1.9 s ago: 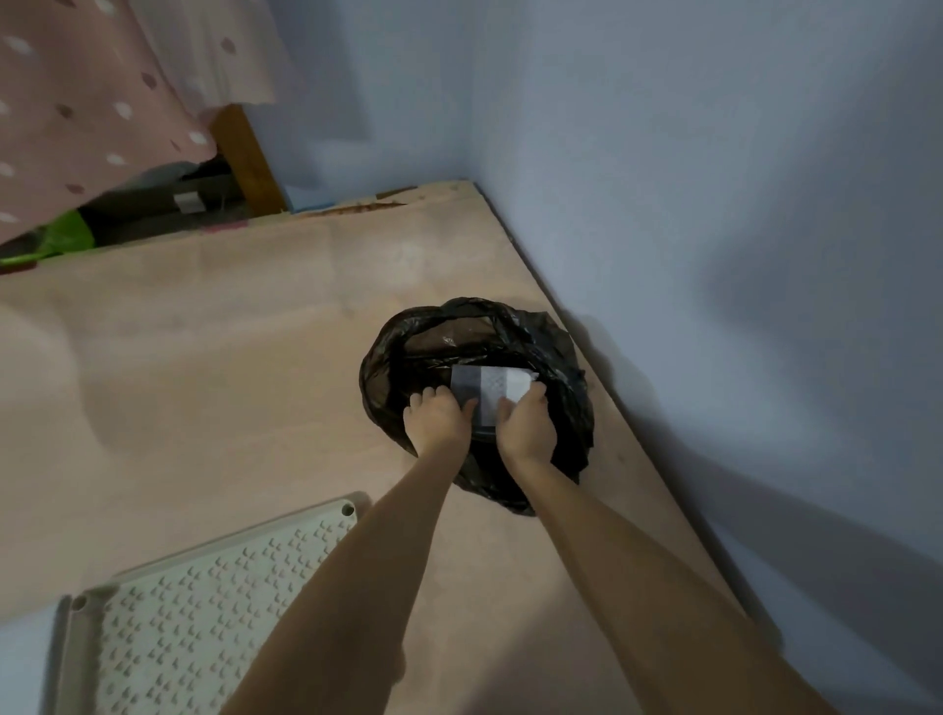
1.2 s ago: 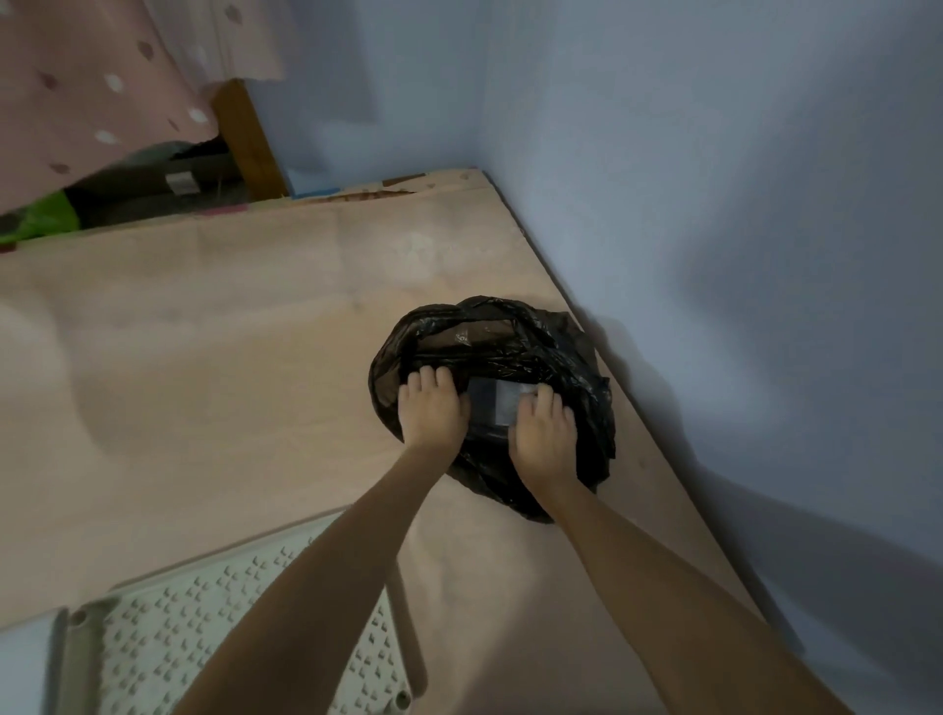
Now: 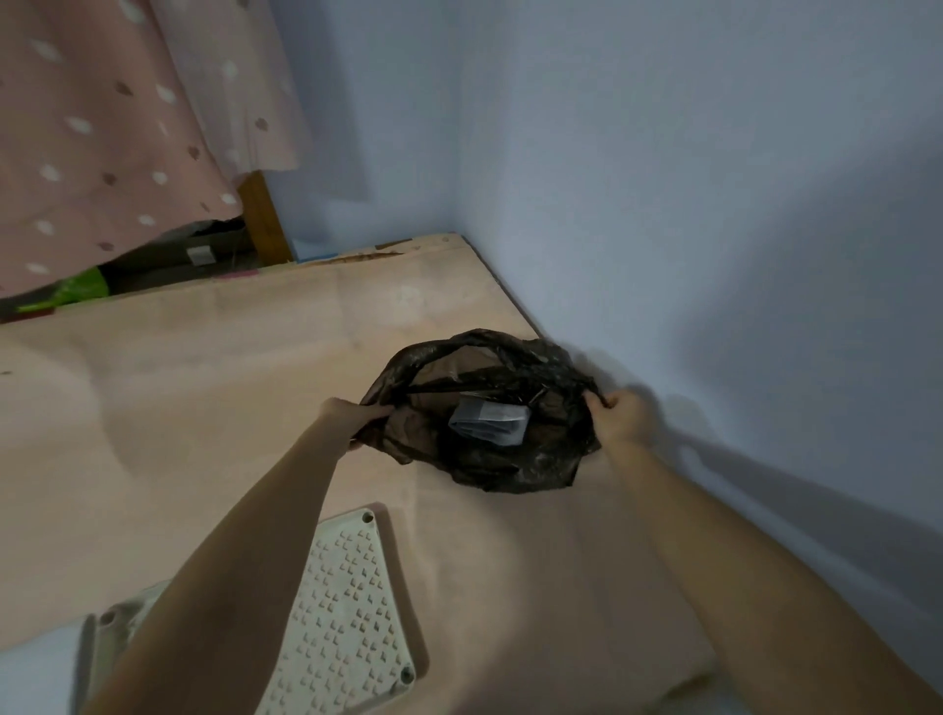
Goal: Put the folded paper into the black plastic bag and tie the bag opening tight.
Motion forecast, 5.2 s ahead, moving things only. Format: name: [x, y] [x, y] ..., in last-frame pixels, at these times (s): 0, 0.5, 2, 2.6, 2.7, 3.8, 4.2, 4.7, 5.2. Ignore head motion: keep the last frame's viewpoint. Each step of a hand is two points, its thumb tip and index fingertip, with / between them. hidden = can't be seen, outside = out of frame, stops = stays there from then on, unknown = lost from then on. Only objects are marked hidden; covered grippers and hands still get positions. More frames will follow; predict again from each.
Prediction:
black plastic bag: [480, 411] [495, 381] [532, 409] [522, 410] [516, 409] [540, 390] [534, 398] [538, 412] [550, 376]
small folded gray and white paper: [489, 420] hidden [515, 428] hidden hidden hidden hidden hidden hidden
left hand: [394, 406]/[368, 419] [356, 340]/[352, 335] [434, 400]/[431, 437] [364, 377]/[368, 380] [354, 354]/[357, 358] [387, 276]/[402, 294] [380, 283]/[395, 297] [370, 281]/[393, 281] [521, 265]/[536, 295]
right hand: [589, 389]/[597, 418] [642, 340]/[638, 358] [608, 404]/[588, 424] [653, 433]/[648, 450] [686, 422]/[685, 448] [747, 316]/[737, 354] [698, 326]/[685, 337] [723, 352]/[715, 350] [639, 239]/[651, 212]

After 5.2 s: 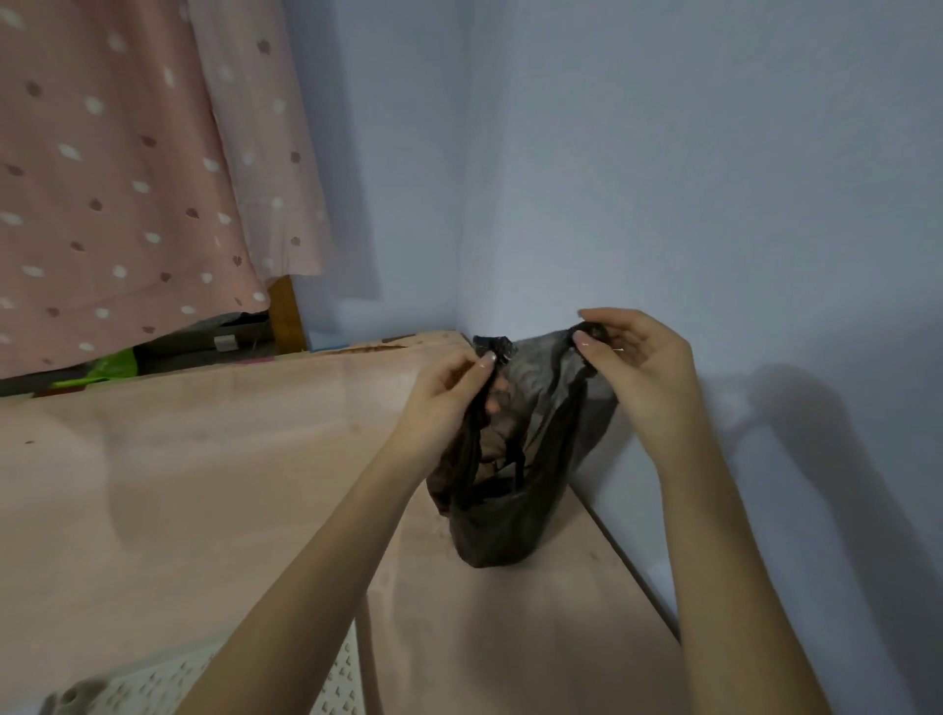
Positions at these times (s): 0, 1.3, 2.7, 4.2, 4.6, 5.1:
black plastic bag: [513, 450] [498, 504] [499, 504] [505, 494] [494, 492] [458, 500]
left hand: [486, 356]/[497, 380] [497, 407]/[509, 406] [480, 425]/[476, 415] [399, 462]/[402, 471] [375, 488]/[371, 495] [260, 651]/[248, 631]
right hand: [574, 339]/[578, 320] [508, 407]/[496, 417] [529, 438]/[521, 433] [610, 475]/[630, 463] [503, 461]/[508, 442] [314, 623]/[314, 595]

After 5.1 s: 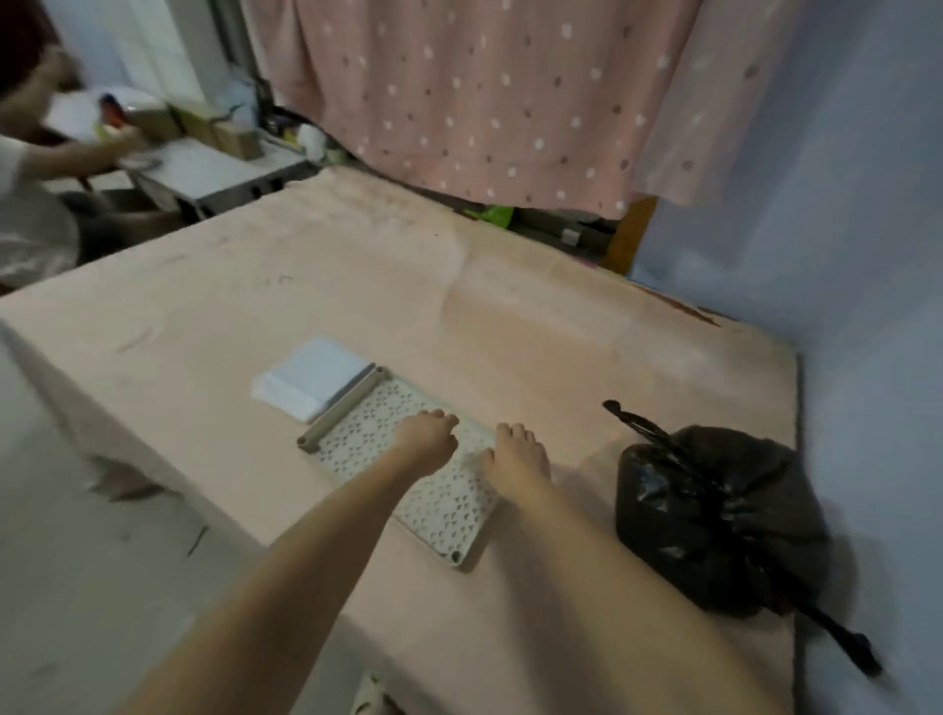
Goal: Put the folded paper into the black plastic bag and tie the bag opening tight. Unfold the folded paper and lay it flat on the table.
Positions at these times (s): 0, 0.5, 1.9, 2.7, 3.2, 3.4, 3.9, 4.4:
white paper pad with gray center: [312, 379] [312, 379] [330, 392] [307, 382] [287, 371] [267, 360] [244, 354] [255, 350]
left hand: [452, 427]/[454, 414] [228, 462]/[232, 446] [282, 360]/[275, 358] [274, 348]/[270, 346] [253, 331]/[253, 329] [231, 321]/[230, 318] [198, 315]/[205, 319] [207, 307]/[217, 305]
right hand: [487, 443]/[499, 430] [300, 462]/[312, 447] [316, 375]/[352, 372] [294, 357]/[302, 362] [279, 357]/[289, 364] [260, 346]/[269, 349] [225, 335]/[248, 332] [238, 336]/[259, 328]

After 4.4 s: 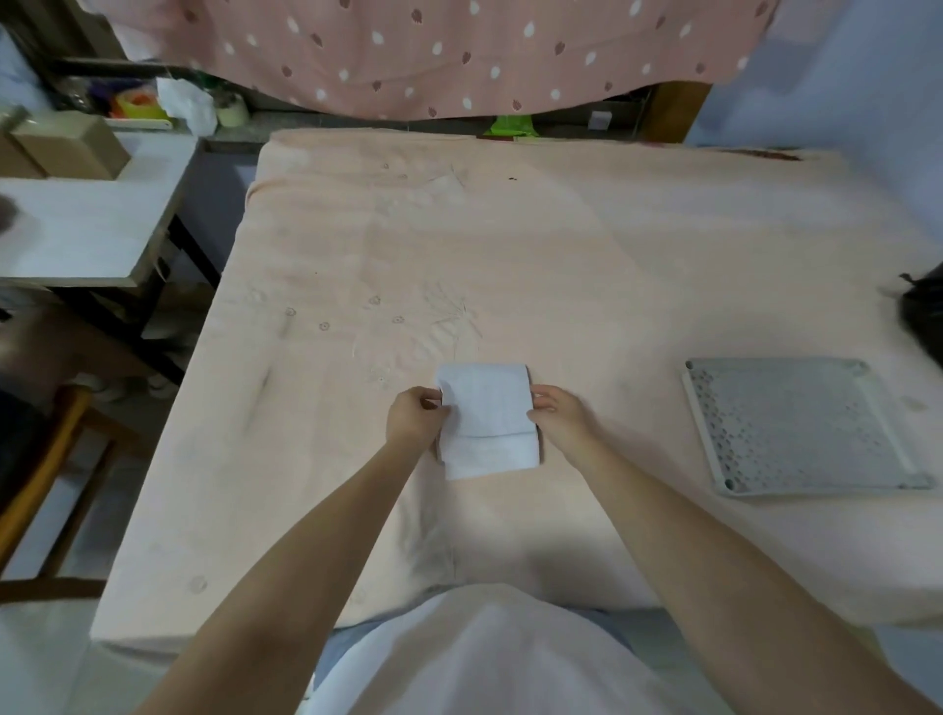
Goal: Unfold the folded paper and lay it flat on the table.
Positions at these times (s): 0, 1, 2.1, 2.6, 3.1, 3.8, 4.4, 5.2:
white paper pad with gray center: [488, 419] [488, 401] [483, 306] [483, 302] [488, 315] [490, 367] [493, 362] [498, 353]
left hand: [446, 408]/[437, 397] [423, 401]/[442, 369] [452, 286]/[443, 293] [471, 291]/[449, 300] [469, 348]/[462, 339] [456, 493]/[476, 462] [489, 390]/[483, 372] [522, 310]/[479, 290]
right hand: [538, 417]/[531, 393] [517, 380]/[519, 384] [499, 290]/[514, 283] [496, 304]/[508, 299] [498, 364]/[501, 326] [520, 514]/[505, 484] [510, 440]/[529, 430] [487, 428]/[518, 416]

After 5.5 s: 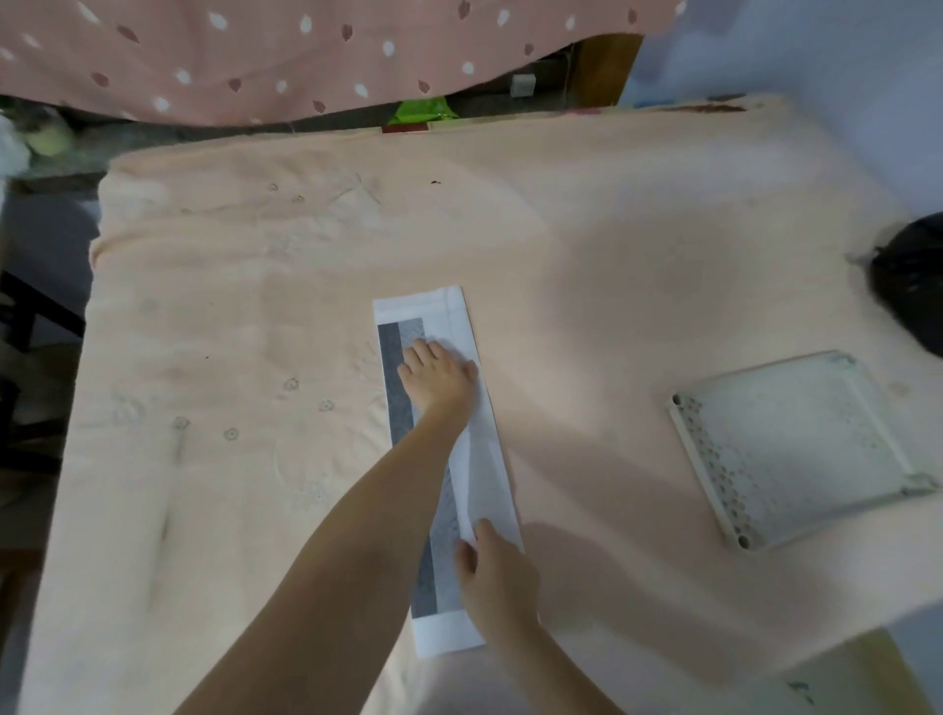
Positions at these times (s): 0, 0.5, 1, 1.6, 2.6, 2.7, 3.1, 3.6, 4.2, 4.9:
white paper pad with gray center: [458, 464] [456, 485] [448, 505] [591, 446] [626, 433] [620, 447] [620, 447] [556, 448] [548, 445] [547, 451]
left hand: [466, 358]/[422, 347] [463, 381]/[434, 369] [420, 393]/[423, 342] [573, 353]/[570, 304] [596, 354]/[588, 319] [562, 365]/[551, 331] [454, 430]/[442, 424] [430, 415]/[418, 403] [469, 384]/[448, 390] [384, 371]/[376, 352]
right hand: [459, 531]/[475, 558] [424, 532]/[431, 521] [437, 530]/[456, 522] [622, 540]/[665, 532] [678, 503]/[702, 493] [636, 509]/[652, 489] [518, 541]/[515, 515] [441, 578]/[485, 552] [445, 528]/[487, 497] [401, 500]/[398, 499]

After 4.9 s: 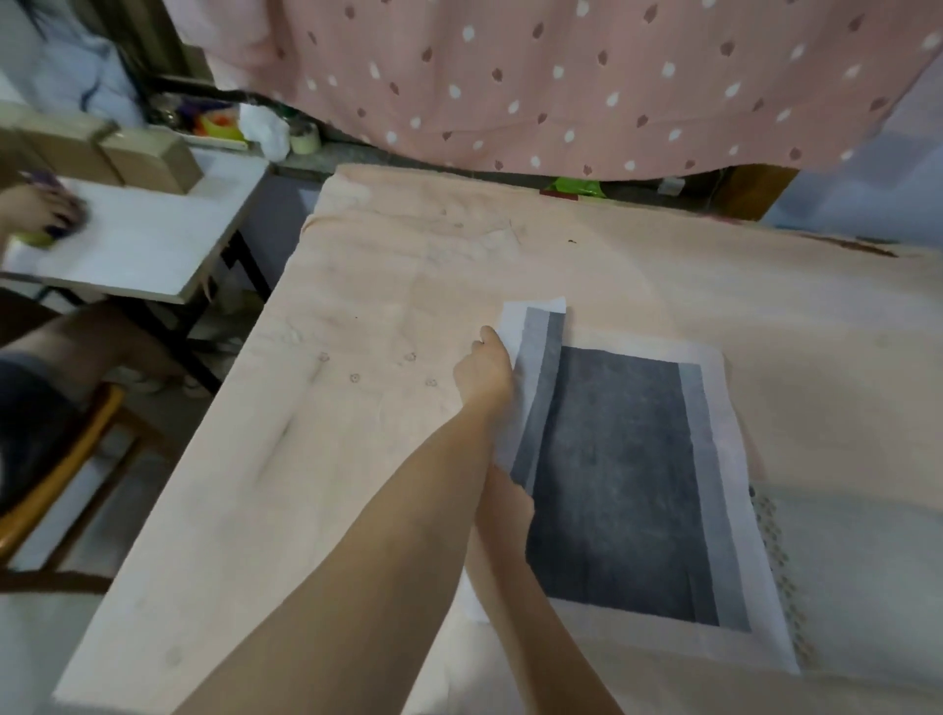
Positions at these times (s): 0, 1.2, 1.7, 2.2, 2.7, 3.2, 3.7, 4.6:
white paper pad with gray center: [607, 479] [529, 458] [520, 456] [520, 456] [520, 456] [520, 456] [520, 456] [540, 444]
left hand: [489, 366]/[487, 349] [340, 387]/[343, 382] [406, 468]/[409, 434] [528, 634]/[524, 565] [522, 621]/[528, 557] [450, 602]/[467, 580] [380, 596]/[393, 564] [374, 445]/[371, 460]
right hand: [478, 461]/[469, 467] [315, 505]/[325, 495] [403, 540]/[415, 516] [538, 647]/[549, 587] [560, 644]/[558, 588] [617, 653]/[598, 597] [661, 629]/[651, 607] [857, 516]/[842, 548]

